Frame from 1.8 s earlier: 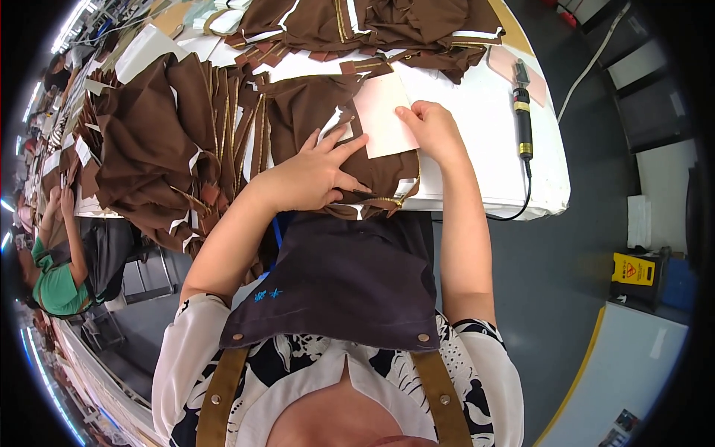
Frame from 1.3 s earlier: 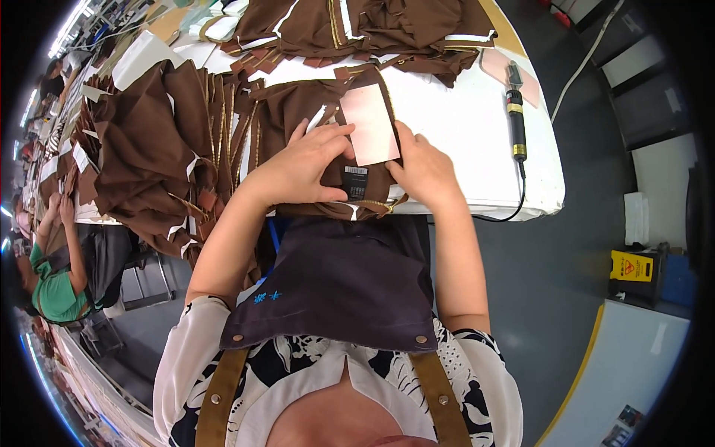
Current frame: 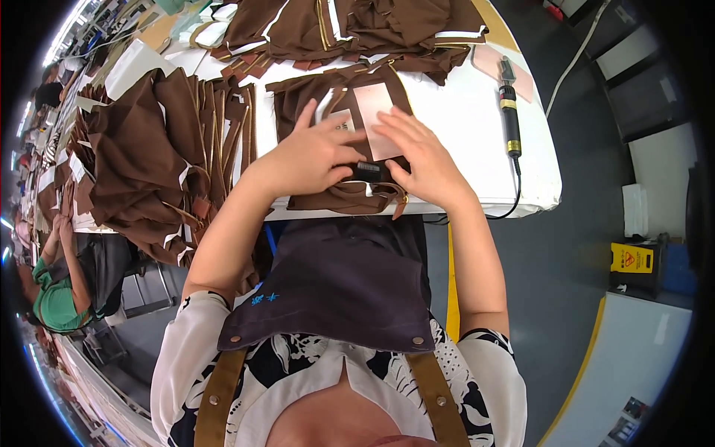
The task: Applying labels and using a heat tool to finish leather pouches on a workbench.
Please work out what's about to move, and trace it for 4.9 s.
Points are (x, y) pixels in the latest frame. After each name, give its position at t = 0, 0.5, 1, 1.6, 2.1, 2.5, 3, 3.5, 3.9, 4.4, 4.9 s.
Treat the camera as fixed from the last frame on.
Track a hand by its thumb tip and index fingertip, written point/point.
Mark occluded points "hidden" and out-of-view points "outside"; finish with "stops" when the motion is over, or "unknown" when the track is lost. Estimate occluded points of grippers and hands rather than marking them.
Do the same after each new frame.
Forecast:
pink rectangular pad: (379, 121) (382, 116) (378, 105) (382, 124) (381, 124) (383, 123) (380, 114) stops
brown zippered pouch: (338, 140) (343, 140) (343, 137) (345, 135) (345, 135) (348, 134) (347, 131) (349, 129) (353, 130) (345, 132) (347, 133)
black corded heat tool: (508, 107) (508, 107) (508, 107) (508, 107) (508, 107) (508, 107) (508, 107) (508, 107) (512, 107) (419, 170) (401, 185)
left hand: (344, 176)/(362, 151) (366, 178)/(356, 164) (346, 162)/(343, 122) (339, 130)/(329, 93) (344, 182)/(353, 160) (343, 172)/(337, 170) (339, 178)/(338, 174) (343, 176)/(344, 174) (349, 175)/(353, 172) (352, 178)/(354, 176) (354, 180)/(356, 178)
right hand: (386, 170)/(380, 123) (381, 175)/(367, 148) (364, 133)/(357, 110) (357, 104)/(353, 88) (359, 101)/(355, 86) (358, 98)/(359, 83) (389, 146)/(383, 119) (391, 146)/(383, 121) (508, 135)/(523, 119) (437, 218)/(446, 198) (414, 233)/(430, 206)

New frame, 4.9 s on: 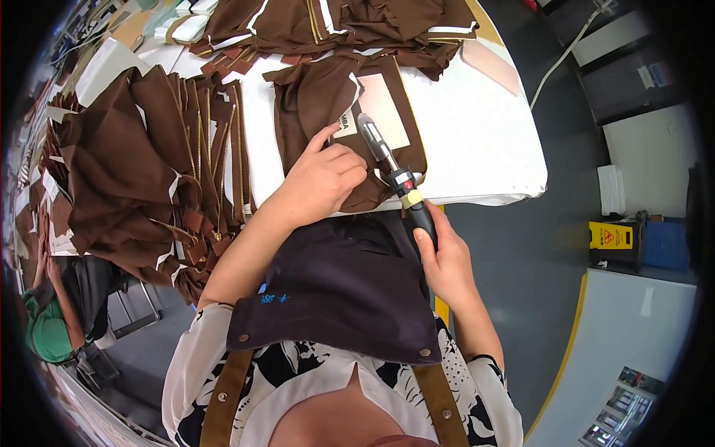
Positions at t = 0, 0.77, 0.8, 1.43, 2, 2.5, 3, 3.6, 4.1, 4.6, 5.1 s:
black corded heat tool: (404, 184) (392, 138) (389, 132) (407, 174) (422, 183) (425, 184) (445, 180) (413, 193) (376, 126) (393, 173) (433, 199)
left hand: (353, 180)/(355, 178) (357, 158)/(337, 107) (357, 158)/(337, 107) (351, 164)/(342, 138) (339, 187)/(370, 170) (354, 206)/(360, 182) (353, 195)/(370, 178) (358, 192)/(367, 170) stops
right hand: (418, 230)/(429, 202) (403, 180)/(420, 177) (401, 174)/(418, 173) (423, 214)/(441, 210) (445, 222)/(462, 212) (449, 223)/(465, 212) (463, 227)/(477, 228) (432, 235)/(448, 232) (388, 159)/(407, 164) (410, 214)/(427, 216) (467, 240)/(488, 238)

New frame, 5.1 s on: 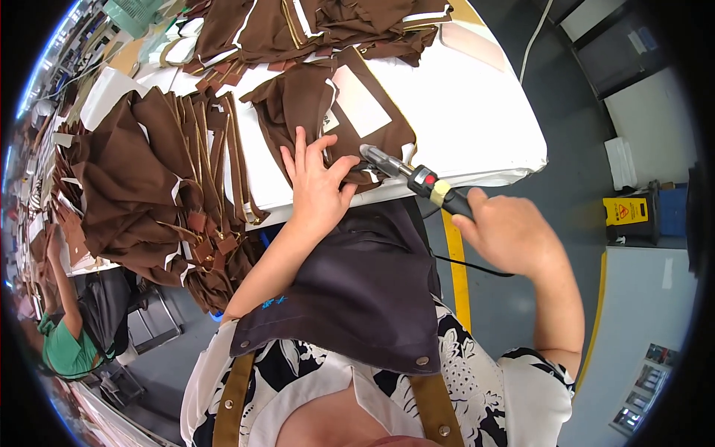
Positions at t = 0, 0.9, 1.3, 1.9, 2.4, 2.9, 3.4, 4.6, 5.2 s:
pink rectangular pad: (360, 102) (360, 102) (360, 102) (360, 102) (360, 102) (360, 102) (360, 102) hidden (340, 87)
brown zippered pouch: (328, 123) (328, 126) (322, 131) (315, 133) (320, 132) (322, 132) (321, 133) (293, 106) (160, 173)
black corded heat tool: (425, 182) (475, 74) stops
left hand: (348, 183)/(354, 163) (345, 191)/(351, 166) (341, 195)/(349, 171) (345, 198)/(349, 173) (341, 200)/(350, 173) (331, 179)/(321, 138) (280, 121)/(275, 103) (288, 16)/outside (170, 39)/(168, 29)
right hand: (462, 218)/(485, 215) (399, 104)/(395, 83) (323, 116)/(319, 90) (356, 143)/(339, 122) (358, 151)/(340, 131) (320, 112)/(318, 95) (334, 147)/(320, 115) (339, 76)/(331, 63) (362, 60)/(352, 54)

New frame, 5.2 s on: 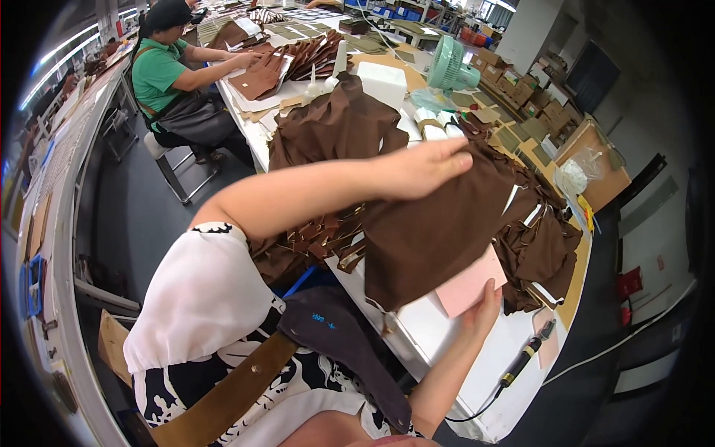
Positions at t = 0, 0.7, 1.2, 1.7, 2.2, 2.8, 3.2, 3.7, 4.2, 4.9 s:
pink rectangular pad: (469, 279) (461, 285) (458, 283) (457, 290) (460, 291) (462, 295) (464, 303) (492, 325) stops
brown zippered pouch: (433, 229) (338, 141) (334, 154) (341, 132) stops
brown zippered pouch: (544, 240) (544, 240) (544, 240) (544, 240) (544, 240) (548, 254) (559, 240) (479, 272) (461, 273) (459, 269)
left hand: (471, 162)/(471, 146) (329, 90)/(324, 77) (348, 124)/(350, 117) (470, 180)/(467, 169) (490, 210)/(494, 208) (524, 226)/(519, 215) (541, 163)/(543, 161) (406, 231)/(424, 211) (411, 260)/(411, 253) (412, 183)/(420, 180)
right hand: (493, 279)/(492, 269) (486, 280)/(483, 276) (479, 279)/(477, 276) (471, 281)/(472, 284) (468, 278)/(468, 281) (463, 278)/(467, 281) (463, 282)/(469, 284) (489, 293)/(506, 288) (429, 252)/(437, 233) (471, 338)/(480, 320)

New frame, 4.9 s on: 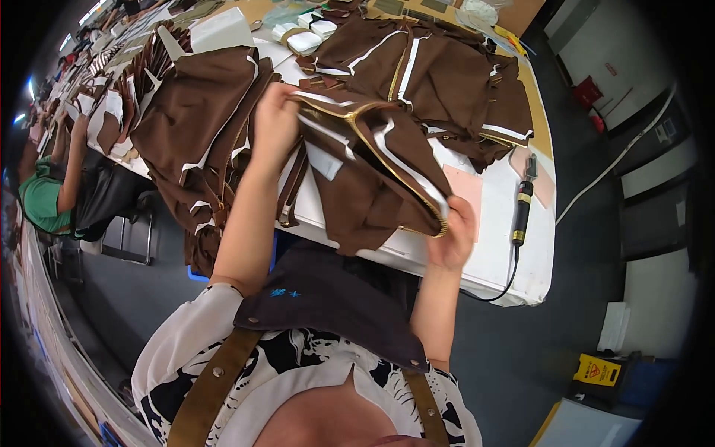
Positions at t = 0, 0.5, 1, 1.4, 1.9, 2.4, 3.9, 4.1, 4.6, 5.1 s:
pink rectangular pad: (464, 196) (464, 196) (464, 196) (464, 196) (464, 196) (464, 196) (464, 196) (464, 196) (464, 196) (483, 203)
brown zippered pouch: (369, 173) (357, 184) (346, 159) (360, 177) (369, 181) (371, 182) (381, 201) (385, 195) (392, 191) (390, 191)
left hand: (294, 102)/(300, 94) (355, 121)/(369, 112) (280, 78)/(287, 65) (412, 109)/(432, 99) (364, 223)/(368, 199) (337, 167)/(345, 150) (364, 255)/(390, 248) (373, 263)/(390, 245) (368, 250)/(388, 236) (367, 247)/(396, 237)
right hand: (450, 221)/(448, 196) (376, 172)/(419, 128) (426, 146)/(420, 130) (358, 213)/(372, 221) (406, 231)/(428, 210) (374, 233)/(395, 198) (415, 210)/(408, 183) (408, 182)/(410, 162) (440, 172)/(463, 147) (500, 199)/(501, 198)

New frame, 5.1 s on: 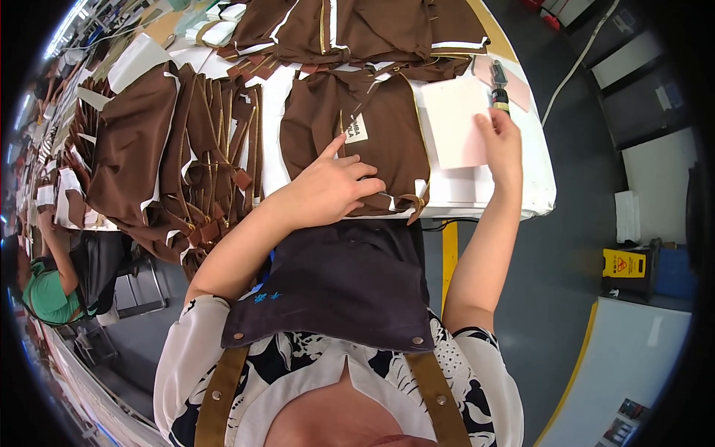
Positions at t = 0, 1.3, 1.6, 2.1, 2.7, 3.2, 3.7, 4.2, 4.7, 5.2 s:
pink rectangular pad: (457, 123) (387, 125) (383, 131) (381, 137) (375, 129) (393, 139) (394, 137) (386, 128) (392, 131) (392, 131)
black corded heat tool: (500, 103) (500, 103) (500, 103) (500, 103) (500, 103) (500, 103) (500, 103) (500, 103) (498, 106) (482, 149)
brown zippered pouch: (353, 143) (345, 146) (340, 147) (336, 143) (331, 133) (350, 145) (352, 149) stops
left hand: (354, 208)/(379, 188) (342, 209)/(362, 195) (336, 214)/(356, 197) (374, 189)/(344, 185) (314, 98)/(316, 94) (336, 180)/(349, 172) (345, 199)/(349, 194) (354, 181)/(344, 162) (351, 180)/(348, 167) (361, 185)/(341, 178)
right hand: (476, 115)/(477, 114) (395, 119)/(402, 124) (399, 121)/(406, 126) (363, 99)/(355, 87) (376, 110)/(365, 82) (376, 104)/(369, 92) (378, 103)/(372, 92) (378, 182)/(393, 124) (495, 120)/(511, 107) (474, 183)/(478, 174)

